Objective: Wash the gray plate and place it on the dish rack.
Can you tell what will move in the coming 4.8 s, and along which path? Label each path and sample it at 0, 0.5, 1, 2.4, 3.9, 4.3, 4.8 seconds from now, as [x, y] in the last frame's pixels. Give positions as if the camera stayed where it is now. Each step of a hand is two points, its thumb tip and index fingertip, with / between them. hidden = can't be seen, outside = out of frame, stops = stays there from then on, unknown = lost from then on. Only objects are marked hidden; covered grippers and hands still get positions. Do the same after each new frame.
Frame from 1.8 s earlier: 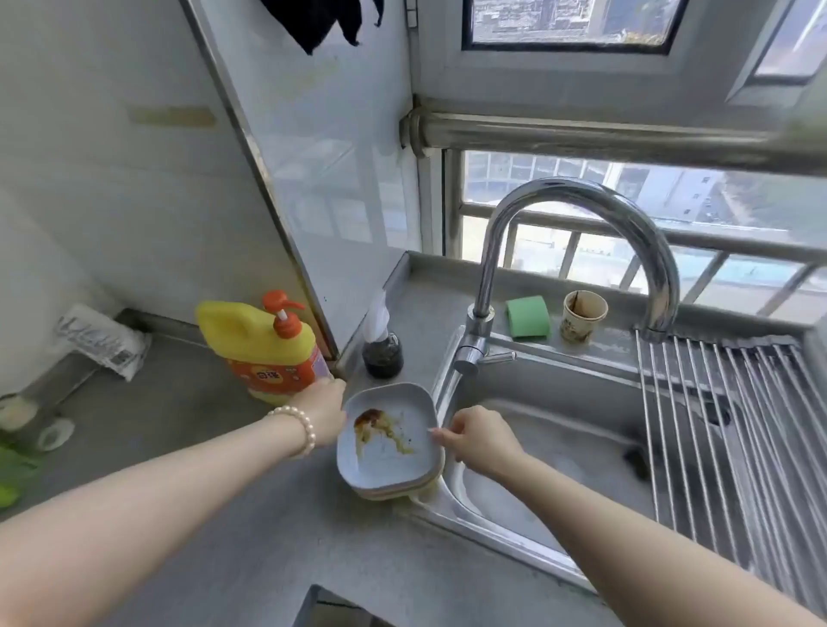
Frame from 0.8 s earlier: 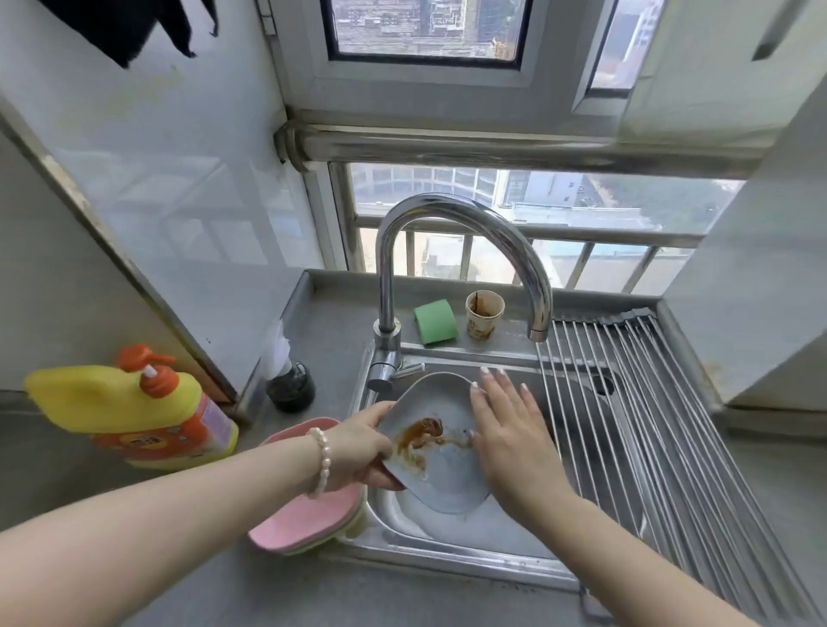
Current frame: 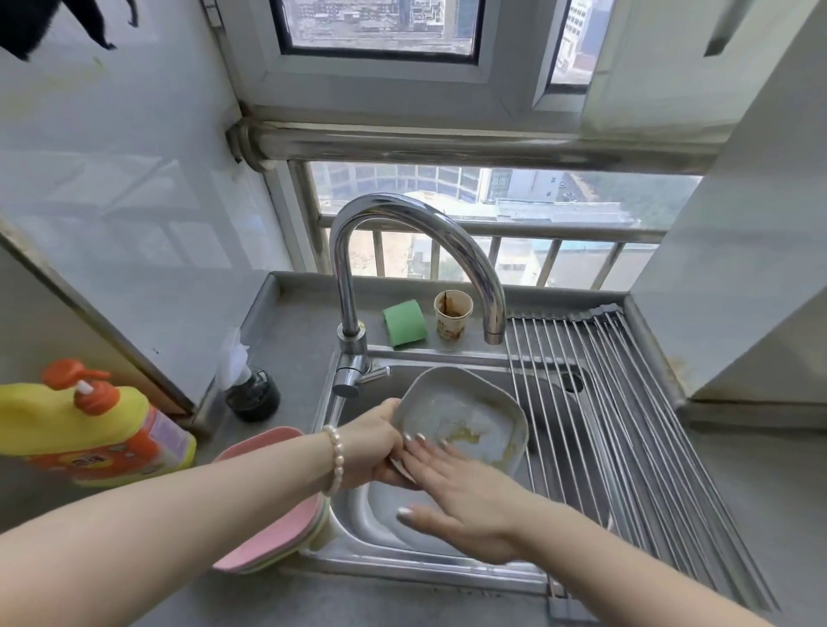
gray square plate: [460, 427] [453, 434] [452, 412] [418, 406] [439, 433] [438, 432] [432, 426]
left hand: [396, 463]/[426, 426] [396, 468]/[435, 434] [406, 401]/[416, 398] [380, 379]/[391, 357] [396, 387]/[414, 386] [384, 377]/[409, 384] [381, 373]/[401, 382]
right hand: [407, 516]/[397, 443] [438, 461]/[453, 410] [404, 510]/[415, 454] [473, 436]/[473, 450] [429, 459]/[447, 392] [410, 516]/[405, 466] [384, 535]/[378, 464]

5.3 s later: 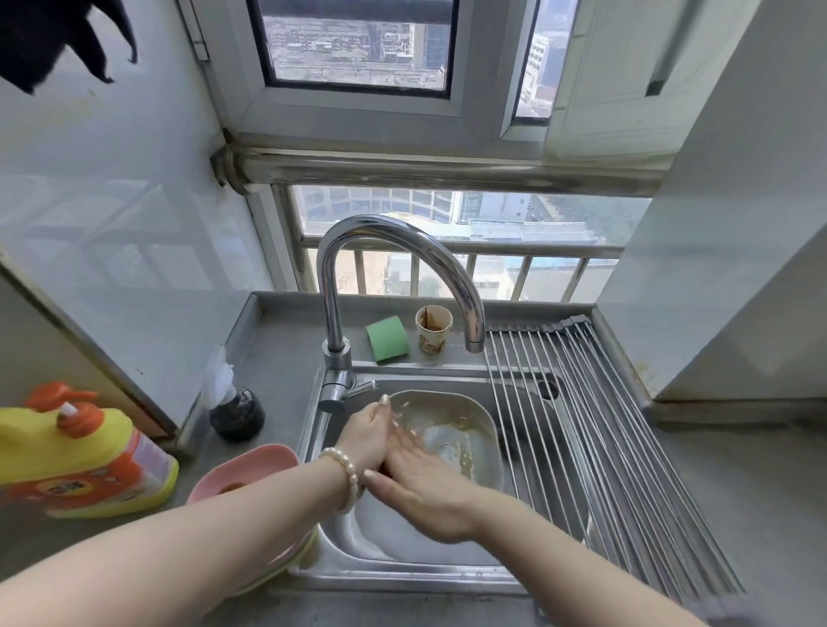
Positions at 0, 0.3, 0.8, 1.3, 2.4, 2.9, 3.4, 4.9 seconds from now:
gray square plate: [442, 447] [415, 438] [445, 425] [402, 435] [446, 431] [426, 401] [432, 421] [402, 464]
left hand: [386, 394]/[400, 420] [372, 418]/[383, 414] [443, 416]/[429, 425] [353, 386]/[380, 415] [469, 470]/[459, 388] [371, 361]/[393, 388] [376, 375]/[390, 397] [368, 454]/[390, 438]
right hand: [360, 474]/[372, 415] [435, 477]/[466, 471] [485, 387]/[485, 396] [415, 437]/[429, 390] [486, 372]/[469, 405] [425, 369]/[445, 359] [456, 373]/[449, 390] [417, 443]/[450, 468]

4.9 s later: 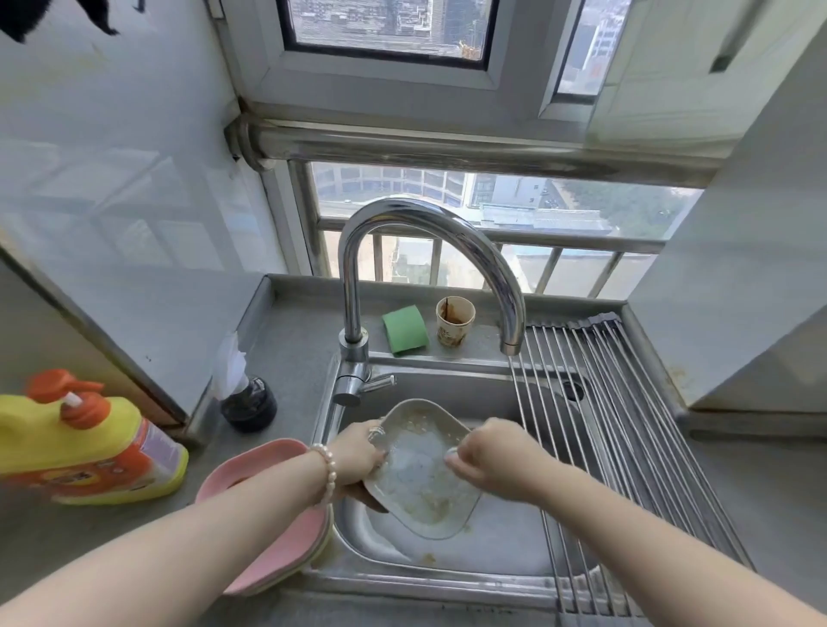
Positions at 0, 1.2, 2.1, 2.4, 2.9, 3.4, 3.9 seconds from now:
gray square plate: [423, 468] [463, 440] [475, 416] [478, 412] [447, 418] [470, 403] [478, 396]
left hand: [386, 454]/[410, 439] [430, 432]/[442, 426] [428, 396]/[453, 401] [436, 392]/[451, 387] [414, 376]/[430, 388] [441, 348]/[448, 374] [480, 349]/[461, 377]
right hand: [440, 448]/[474, 475] [457, 456]/[475, 431] [443, 451]/[454, 410] [414, 402]/[428, 376] [454, 485]/[472, 467] [468, 457]/[483, 430] [520, 361]/[524, 359]

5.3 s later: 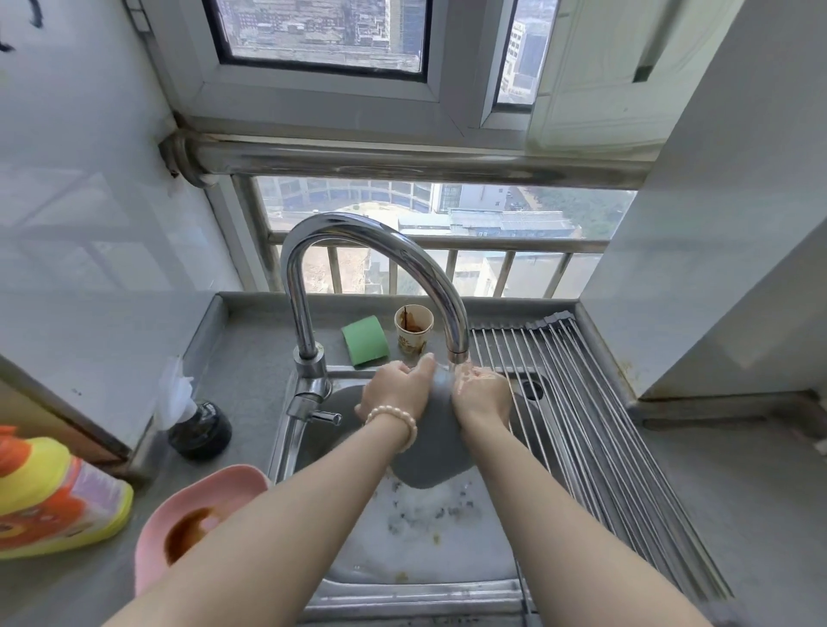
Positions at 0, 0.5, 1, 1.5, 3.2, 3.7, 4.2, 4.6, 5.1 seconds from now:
gray square plate: [434, 428] [433, 432] [420, 393] [424, 416] [425, 406] [434, 427] [438, 439] [445, 444] [454, 430]
left hand: [426, 354]/[415, 389] [409, 355]/[396, 399] [358, 367]/[360, 386] [371, 359]/[378, 388] [368, 373]/[384, 395] [388, 370]/[395, 397] [396, 370]/[403, 396] [450, 367]/[421, 369] [446, 380]/[425, 375]
right hand: [462, 357]/[451, 380] [464, 364]/[456, 379] [387, 416]/[387, 377] [451, 353]/[451, 384] [421, 366]/[460, 357] [420, 402]/[426, 362] [409, 386]/[430, 372] [461, 376]/[457, 392] [485, 396]/[474, 407]

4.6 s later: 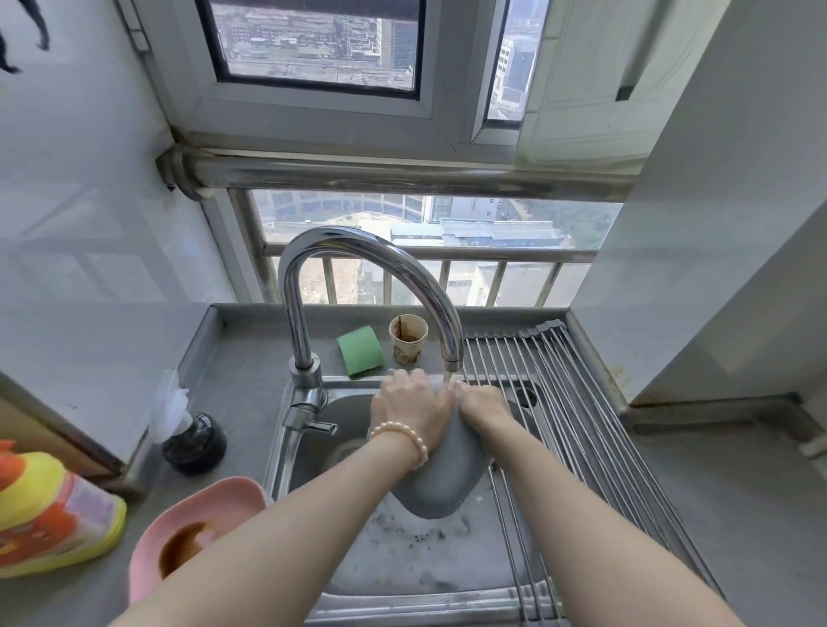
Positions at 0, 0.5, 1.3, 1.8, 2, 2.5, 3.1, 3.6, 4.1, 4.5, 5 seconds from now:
gray square plate: [441, 452] [450, 438] [423, 456] [427, 449] [440, 434] [434, 432] [414, 431] [439, 419] [427, 408] [444, 410] [410, 402]
left hand: [445, 375]/[417, 378] [441, 389]/[420, 384] [466, 404]/[447, 384] [394, 377]/[396, 389] [388, 380]/[385, 397] [384, 386]/[390, 406] [399, 433]/[419, 444] [406, 405]/[423, 395] [385, 382]/[410, 390] [395, 383]/[420, 383] [371, 370]/[387, 375]
right hand: [455, 385]/[452, 400] [480, 404]/[469, 415] [461, 404]/[450, 417] [453, 374]/[458, 394] [412, 390]/[422, 374] [446, 377]/[477, 378] [429, 399]/[452, 438] [416, 435]/[440, 381] [398, 451]/[395, 434] [372, 406]/[396, 373] [406, 465]/[385, 440]

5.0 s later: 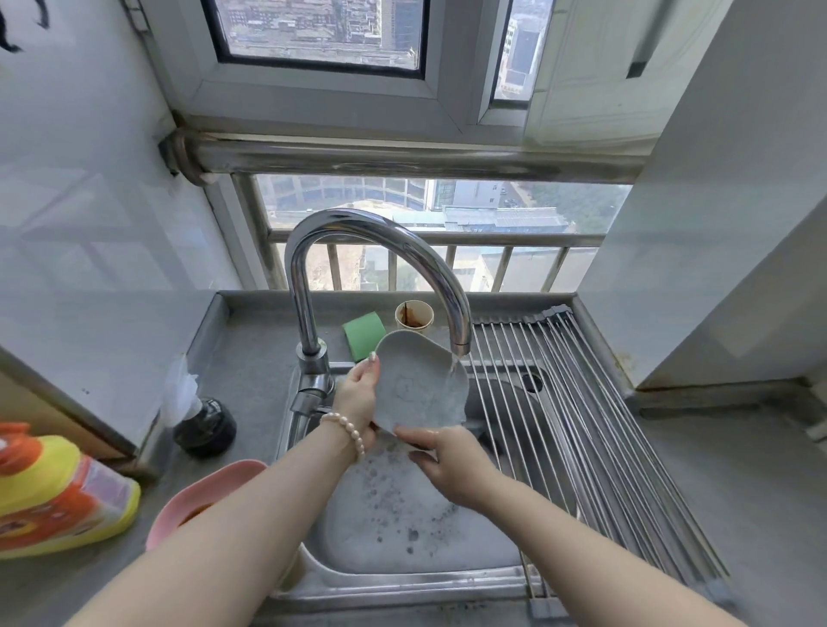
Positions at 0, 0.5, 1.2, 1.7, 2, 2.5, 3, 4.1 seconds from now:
gray square plate: [417, 387] [413, 391] [400, 395] [409, 389] [412, 390] [410, 392] [410, 376] [414, 394]
left hand: [379, 355]/[394, 360] [406, 410]/[401, 388] [383, 424]/[382, 409] [382, 402]/[388, 394] [407, 419]/[403, 401] [384, 406]/[389, 374] [398, 402]/[401, 400] [406, 404]/[394, 390]
right hand: [413, 448]/[393, 424] [431, 477]/[425, 451] [449, 448]/[433, 429] [418, 444]/[425, 429] [441, 464]/[428, 446] [427, 446]/[434, 420] [406, 433]/[409, 428] [409, 461]/[387, 453]

